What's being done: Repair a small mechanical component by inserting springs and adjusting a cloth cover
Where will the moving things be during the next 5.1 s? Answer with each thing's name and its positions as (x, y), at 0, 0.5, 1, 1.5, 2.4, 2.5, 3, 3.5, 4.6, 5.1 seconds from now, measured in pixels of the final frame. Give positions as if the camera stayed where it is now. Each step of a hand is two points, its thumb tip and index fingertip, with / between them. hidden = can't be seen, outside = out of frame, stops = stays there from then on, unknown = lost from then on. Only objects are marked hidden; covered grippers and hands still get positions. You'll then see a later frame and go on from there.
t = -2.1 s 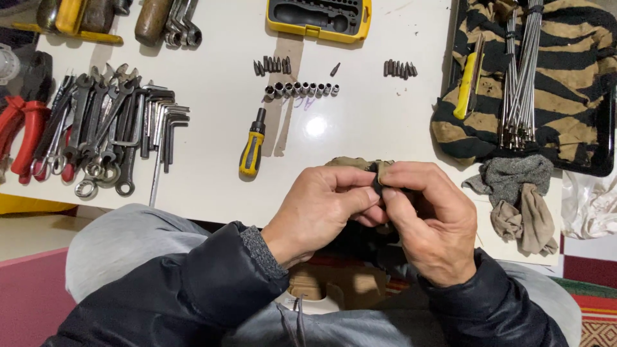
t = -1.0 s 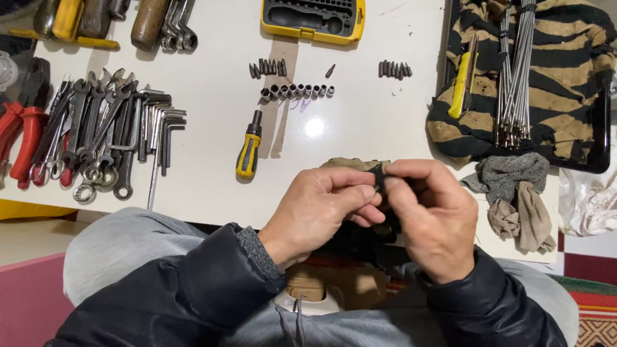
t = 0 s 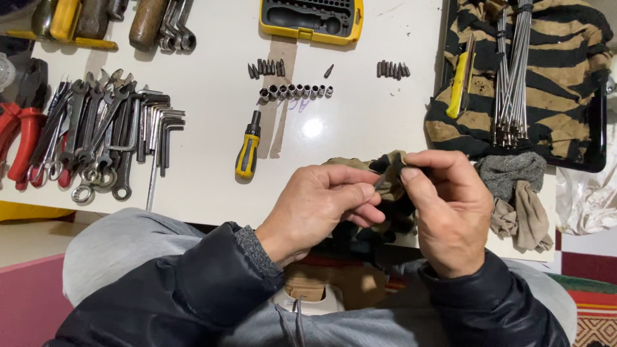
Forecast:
black and tan striped rag: (388, 214) (387, 216) (379, 223) (374, 227) (376, 227) (376, 227) (377, 227) (378, 227) (386, 220) (387, 219)
right hand: (409, 170)/(409, 162) (402, 172)/(403, 163) (392, 185)/(389, 171) (387, 189)/(382, 177) (382, 196)/(382, 185) (381, 193)/(378, 182) (387, 184)/(387, 171) (384, 192)/(382, 180) (394, 179)/(394, 166) (397, 181)/(400, 167)

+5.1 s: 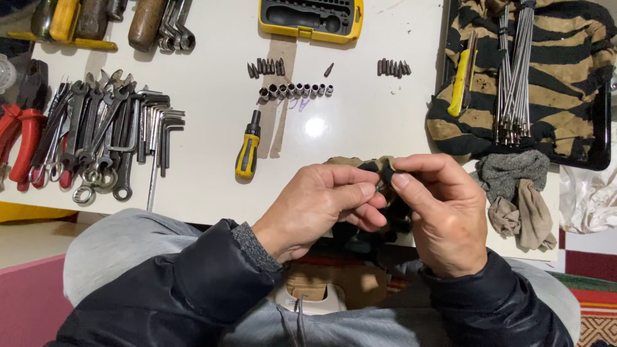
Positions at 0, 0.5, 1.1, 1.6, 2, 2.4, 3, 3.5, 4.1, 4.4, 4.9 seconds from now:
black and tan striped rag: (388, 218) (387, 216) (378, 215) (376, 216) (374, 214) (375, 217) (377, 213) (375, 224) (368, 213) (369, 214) (378, 202)
left hand: (373, 188)/(381, 184) (372, 189)/(380, 181) (362, 181)/(377, 175) (367, 183)/(365, 192) (363, 189)/(368, 189) (368, 186)/(368, 194) (371, 176)/(367, 188) (373, 193)/(371, 192) (360, 172)/(350, 199) (360, 181)/(366, 187) (376, 152)/(372, 164)
right hand: (398, 179)/(401, 165) (399, 178)/(402, 164) (389, 183)/(386, 172) (383, 195)/(381, 180) (381, 196)/(381, 186) (386, 197)/(380, 186) (384, 189)/(383, 184) (380, 203)/(387, 201) (375, 192)/(367, 181) (376, 183)/(369, 177) (391, 155)/(385, 145)

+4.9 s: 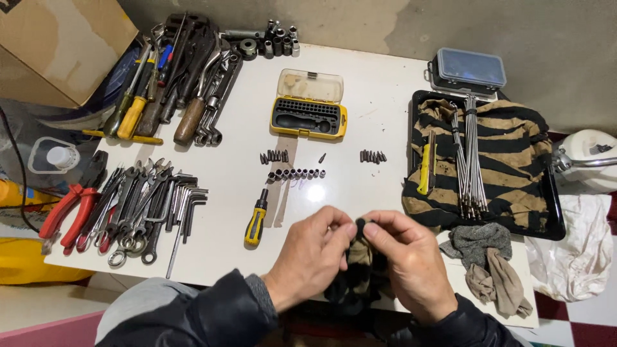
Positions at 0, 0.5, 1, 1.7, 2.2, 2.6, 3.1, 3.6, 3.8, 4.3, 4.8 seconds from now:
left hand: (352, 228)/(351, 237) (353, 216)/(354, 232) (349, 230)/(353, 230) (346, 221)/(350, 232) (349, 229)/(356, 234) (350, 233)/(354, 232) (348, 237)/(346, 248) (352, 237)/(343, 270) (349, 236)/(347, 251) (350, 224)/(348, 243) (356, 231)/(351, 252)
right hand: (367, 229)/(363, 221) (372, 227)/(363, 212) (362, 230)/(354, 222) (369, 232)/(364, 219) (368, 235)/(363, 226) (364, 237)/(360, 230) (360, 249)/(356, 240) (361, 255)/(358, 247) (361, 248)/(360, 243) (358, 242)/(356, 236) (368, 238)/(366, 230)

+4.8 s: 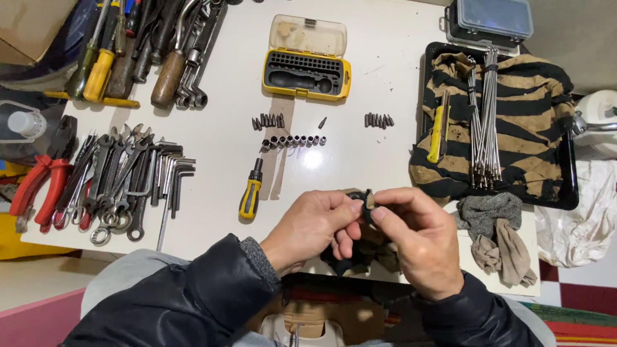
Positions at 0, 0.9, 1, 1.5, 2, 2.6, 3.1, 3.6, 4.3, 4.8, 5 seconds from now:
left hand: (363, 204)/(357, 226) (363, 201)/(353, 234) (363, 203)/(360, 231) (360, 209)/(360, 222) (363, 210)/(361, 229) (366, 211)/(366, 222) (360, 210)/(364, 206) (364, 212)/(369, 212) stops
right hand: (376, 212)/(374, 203) (371, 218)/(368, 208) (374, 213)/(372, 206) (371, 216)/(369, 207) (375, 216)/(371, 207) (380, 210)/(378, 202) (380, 214)/(380, 200) (376, 214)/(375, 204) (387, 201)/(391, 190) (384, 205)/(386, 189) (373, 220)/(371, 208)

